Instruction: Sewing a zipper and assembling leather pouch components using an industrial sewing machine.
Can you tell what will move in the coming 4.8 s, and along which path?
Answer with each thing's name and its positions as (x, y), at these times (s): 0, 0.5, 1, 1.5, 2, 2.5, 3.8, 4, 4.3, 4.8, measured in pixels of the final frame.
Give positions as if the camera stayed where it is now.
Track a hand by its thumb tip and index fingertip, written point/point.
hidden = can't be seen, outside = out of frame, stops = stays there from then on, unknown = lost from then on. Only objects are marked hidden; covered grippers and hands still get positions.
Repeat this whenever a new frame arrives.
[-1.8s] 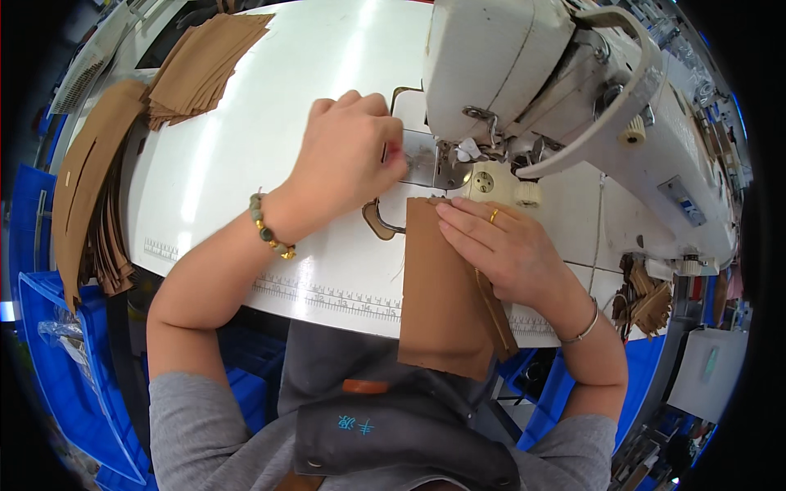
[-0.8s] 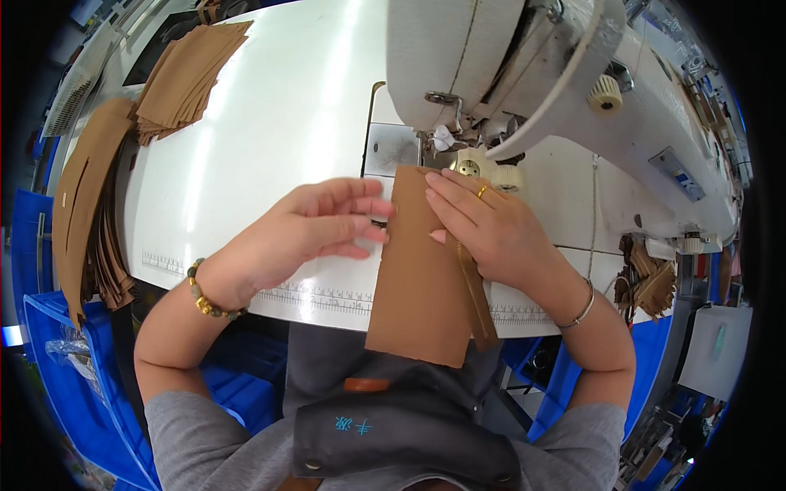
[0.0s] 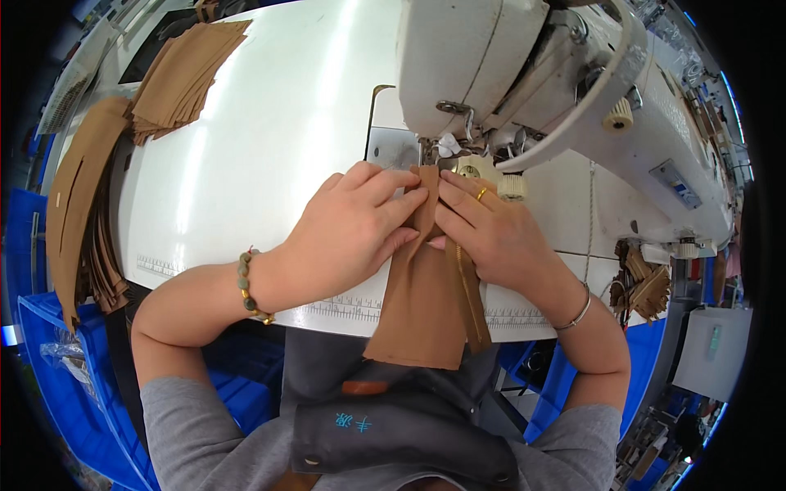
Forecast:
brown rectangular lining piece: (425, 273) (427, 274) (429, 273) (434, 258) (445, 243) (447, 249) (450, 255) (450, 261) stops
brown zipper with gold teeth: (464, 280) (467, 282) (468, 281) (471, 260) hidden hidden (435, 246) (435, 250) (437, 257) (444, 249)
left hand: (400, 233)/(419, 192) (407, 243)/(419, 185) (410, 246)/(420, 182) (418, 224)/(417, 165) (381, 366)/(391, 342) (400, 241)/(419, 197) (414, 265)/(416, 181) (415, 272)/(420, 187) (414, 280)/(421, 191) (421, 272)/(425, 184)
right hand: (434, 243)/(430, 202) (454, 225)/(439, 197) (456, 223)/(441, 194) (460, 203)/(437, 172) (440, 320)/(416, 291) (436, 357)/(419, 321) (441, 226)/(439, 182) (445, 238)/(438, 189) (448, 246)/(440, 194) (452, 238)/(444, 183)

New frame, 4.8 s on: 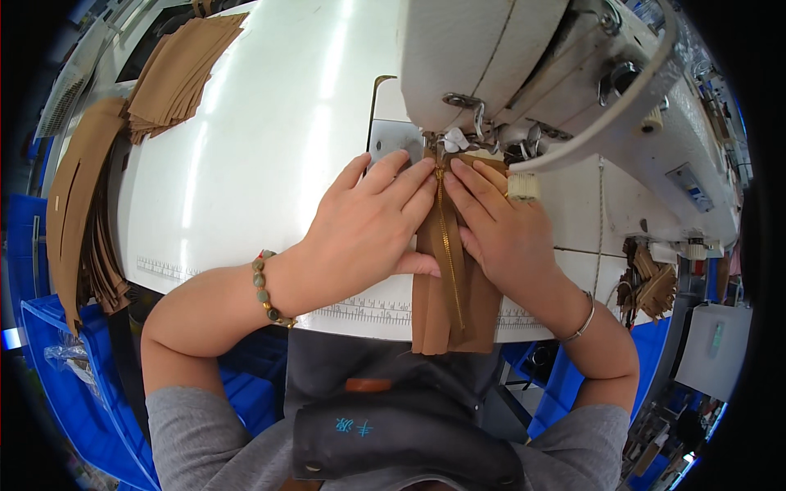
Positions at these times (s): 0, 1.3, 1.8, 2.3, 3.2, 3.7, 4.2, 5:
brown rectangular lining piece: (459, 260) (474, 239) (473, 240) (471, 241) (457, 286) (452, 248) (452, 242) (449, 252)
brown zipper with gold teeth: (448, 245) (429, 228) (434, 230) (431, 233) (428, 238) (434, 237) (434, 234) (428, 250)
large brown leather panel with zipper slot: (80, 190) (80, 190) (80, 190) (80, 190) (80, 190) (80, 190) (68, 194) (314, 310)
left hand: (425, 269)/(429, 179) (401, 292)/(425, 261) (408, 297)/(432, 261) (400, 300)/(425, 265) (409, 348)/(423, 297) (153, 213)/(135, 190) (76, 202)/(72, 208) (341, 349)/(376, 265)
right hand: (457, 233)/(448, 177) (440, 340)/(430, 326) (428, 339)/(421, 328) (418, 354)/(416, 329) (419, 269)/(426, 191) (422, 285)/(433, 192) (429, 277)/(438, 186) (424, 284)/(434, 188)

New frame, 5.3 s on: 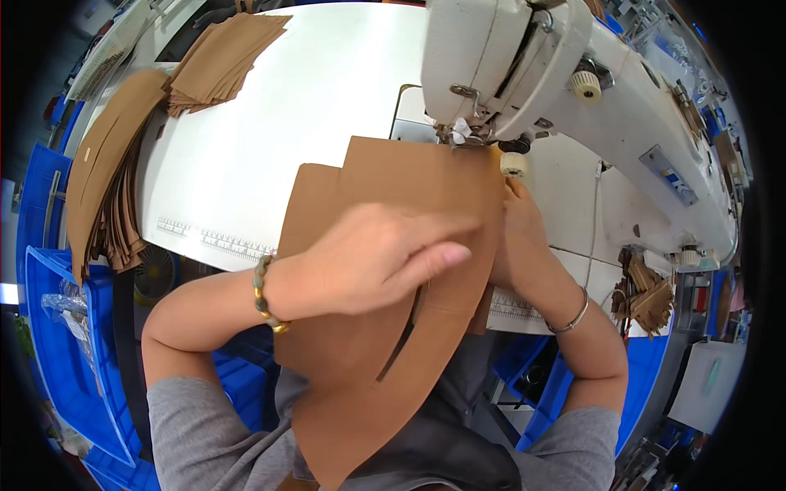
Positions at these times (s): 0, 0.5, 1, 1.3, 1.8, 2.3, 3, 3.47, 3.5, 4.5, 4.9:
brown rectangular lining piece: (483, 309) (481, 312) (480, 313) hidden hidden hidden hidden hidden hidden (491, 280) (490, 297)
large brown leather panel with zipper slot: (381, 295) (386, 286) (389, 274) (398, 241) (399, 223) (396, 227) (396, 225) stops
left hand: (443, 261)/(469, 191) (411, 215)/(432, 173) (416, 202)/(434, 164) (422, 156)/(425, 131) (420, 201)/(431, 166) (412, 197)/(435, 162) (411, 199)/(437, 165) (407, 201)/(436, 169) (407, 201)/(435, 169) (424, 209)/(434, 171) (429, 216)/(438, 168)
right hand: (449, 243)/(447, 200) (448, 243)/(447, 199) (450, 246)/(451, 204) (439, 254)/(441, 191) (440, 257)/(442, 196) (435, 261)/(442, 188) (439, 256)/(442, 194) (450, 246)/(442, 196) (450, 246)/(442, 196) (489, 196)/(500, 181) (445, 230)/(455, 172)

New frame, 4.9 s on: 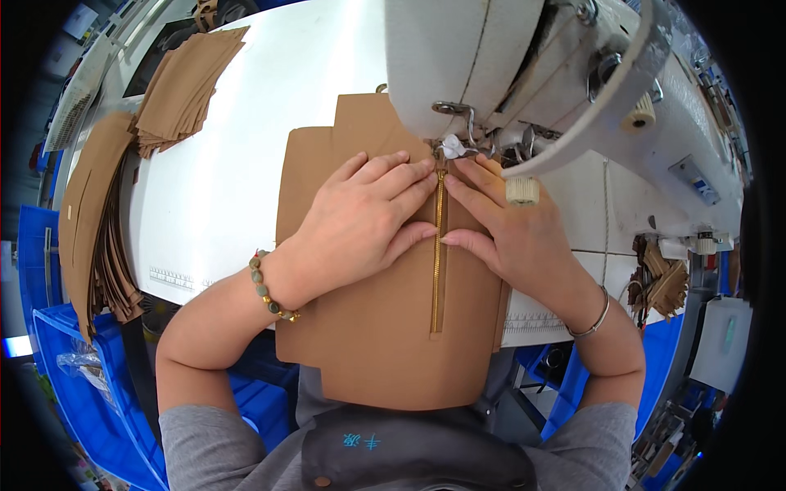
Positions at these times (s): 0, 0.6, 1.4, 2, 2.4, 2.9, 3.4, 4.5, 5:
brown rectangular lining piece: (502, 313) (502, 313) (502, 312) (506, 288) (507, 292) (505, 307) (504, 313) (504, 301) (502, 295)
brown zipper with gold teeth: (440, 253) (439, 252) (437, 247) (441, 245) (441, 247) (440, 251) (439, 249) (440, 236) (439, 226)
large brown leather panel with zipper slot: (395, 250) (394, 249) (395, 245) (397, 244) (397, 244) (396, 249) (394, 247) (395, 238) (395, 232)
left hand: (429, 231)/(433, 177) (428, 229)/(434, 174) (423, 222)/(432, 171) (427, 223)/(431, 171) (428, 225)/(433, 175) (423, 232)/(439, 196) (427, 257)/(429, 182) (430, 237)/(427, 167) (427, 233)/(421, 162)
right hand: (448, 243)/(453, 179) (449, 240)/(453, 178) (447, 236)/(458, 190) (532, 139)/(525, 135) (489, 185)/(483, 171) (451, 206)/(451, 181) (440, 243)/(446, 192) (443, 225)/(447, 167) (445, 219)/(446, 168)

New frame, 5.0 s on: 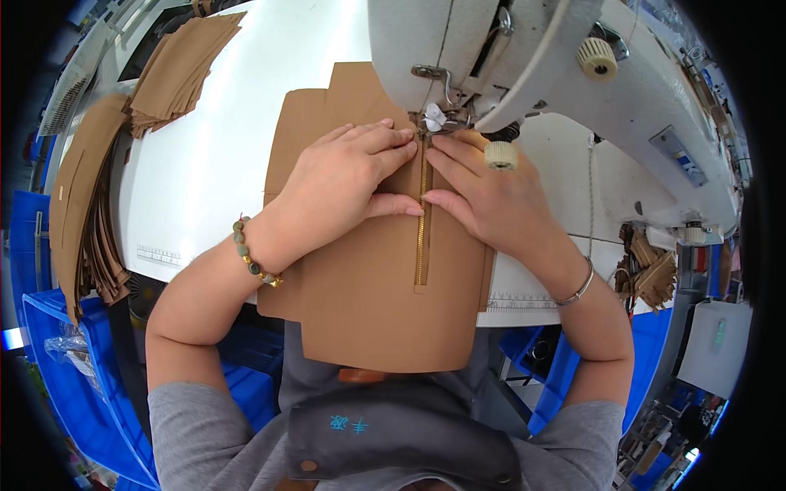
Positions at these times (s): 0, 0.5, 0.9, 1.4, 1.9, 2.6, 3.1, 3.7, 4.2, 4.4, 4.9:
brown rectangular lining piece: (488, 276) (488, 270) (493, 215) (491, 223) (491, 216) (498, 220) (495, 225) (495, 228) (495, 223) (495, 222) (490, 299)
brown zipper with gold teeth: (425, 206) (427, 199) (425, 198) (429, 182) (430, 178) (428, 198) (426, 198) stops
left hand: (412, 212)/(407, 143) (409, 221)/(407, 146) (387, 330)/(410, 275) (369, 263)/(372, 273) (364, 256)/(369, 283) (387, 325)/(422, 289) (385, 329)/(415, 289) (413, 369)/(413, 294) (397, 316)/(411, 289) (409, 297)/(422, 215) (405, 305)/(409, 210)
right hand: (431, 199)/(432, 149) (446, 187)/(455, 157) (509, 271)/(514, 260) (431, 301)/(428, 285) (425, 303)/(419, 287) (425, 326)/(420, 302) (424, 330)/(415, 308) (498, 317)/(506, 307) (435, 321)/(433, 295) (433, 321)/(433, 297) (428, 277)/(427, 200)

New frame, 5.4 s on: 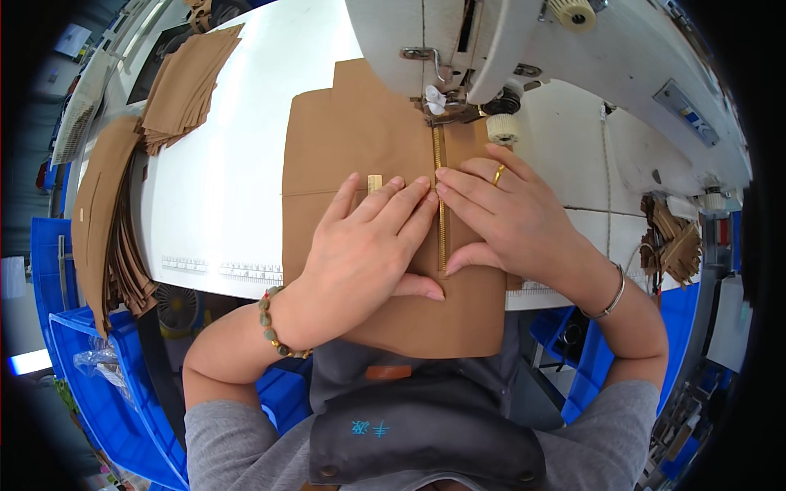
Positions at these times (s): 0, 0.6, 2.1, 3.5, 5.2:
brown zipper with gold teeth: (441, 190) (443, 161) (437, 141) hidden hidden
large brown leather panel with zipper slot: (395, 196) (397, 159) (391, 124) (377, 95) (417, 119)
left hand: (431, 292)/(430, 194) (432, 234)/(429, 142) (425, 232)/(428, 168) (432, 195)/(428, 137) (429, 176)/(422, 135)
right hand: (453, 267)/(448, 190) (458, 232)/(454, 164) (451, 234)/(449, 178) (453, 199)/(448, 150) (454, 205)/(463, 161)

